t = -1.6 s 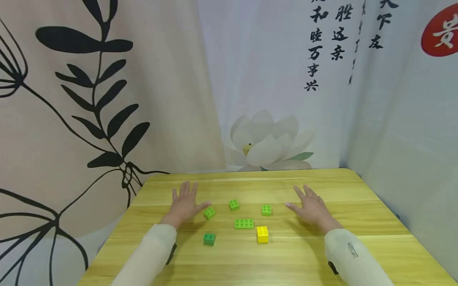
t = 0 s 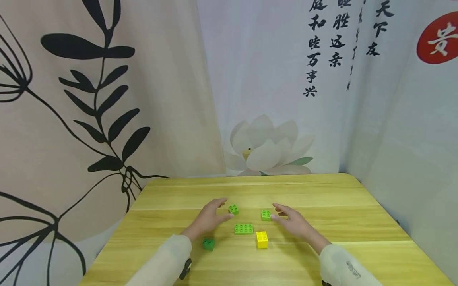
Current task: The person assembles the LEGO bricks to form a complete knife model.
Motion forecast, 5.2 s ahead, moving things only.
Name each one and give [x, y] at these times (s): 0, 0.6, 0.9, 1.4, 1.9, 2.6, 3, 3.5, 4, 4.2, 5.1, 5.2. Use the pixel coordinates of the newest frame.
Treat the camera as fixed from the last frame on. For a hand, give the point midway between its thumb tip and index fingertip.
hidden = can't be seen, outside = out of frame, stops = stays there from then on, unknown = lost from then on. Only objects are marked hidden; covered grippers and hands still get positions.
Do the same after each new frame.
long lime green brick: [243, 229] [243, 229] [243, 229] [243, 229] [244, 229] [244, 229] [244, 228] [240, 221] [240, 215] [241, 216] [254, 226] [255, 226]
left hand: [226, 206] [232, 216] [233, 218] [235, 222] [235, 227] [237, 228] [237, 229] [233, 222] [233, 218] [234, 218] [247, 227] [247, 227]
right hand: [268, 210] [264, 217] [261, 226] [259, 235] [258, 237] [258, 237] [258, 235] [257, 232] stops

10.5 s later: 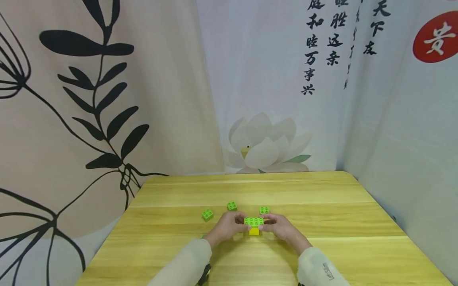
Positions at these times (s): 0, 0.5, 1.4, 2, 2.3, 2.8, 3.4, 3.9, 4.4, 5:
right hand: [255, 222] [255, 222] [255, 222] [255, 222] [258, 216] [265, 207] [263, 210] stops

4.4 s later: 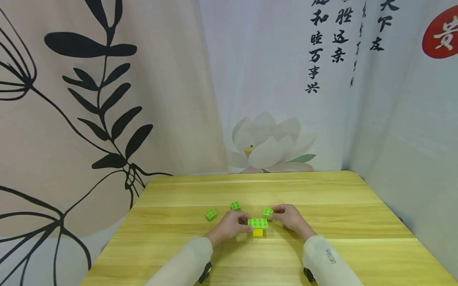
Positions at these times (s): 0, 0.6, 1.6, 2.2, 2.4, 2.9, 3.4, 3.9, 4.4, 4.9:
small lime green square brick: [268, 213] [268, 211] [257, 219] stops
right hand: [267, 212] [266, 210] [255, 219] stops

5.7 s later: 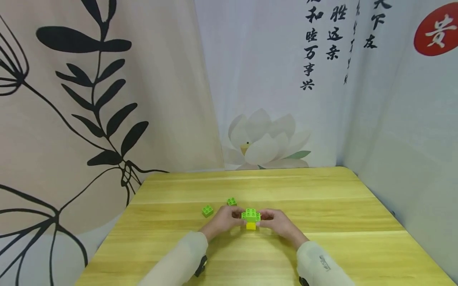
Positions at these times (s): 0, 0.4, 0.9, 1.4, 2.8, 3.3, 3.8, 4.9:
small lime green square brick: [208, 211] [208, 211] [208, 211] [208, 211] [207, 210] [208, 209] [206, 209] [213, 195]
left hand: [242, 217] [241, 216] [218, 204] [197, 206] [203, 210] [203, 212] [202, 211] [208, 195]

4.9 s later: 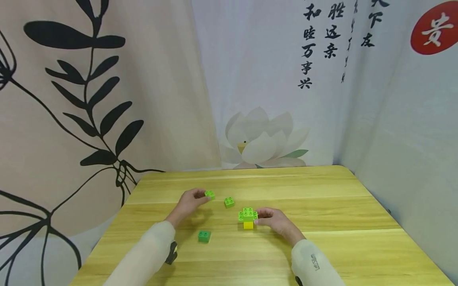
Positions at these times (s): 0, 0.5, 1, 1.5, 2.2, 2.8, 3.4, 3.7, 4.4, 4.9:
small lime green square brick: [210, 195] [221, 193] [230, 195] [237, 197] [245, 206] stops
left hand: [205, 195] [216, 193] [225, 195] [232, 198] [240, 206] [242, 209] stops

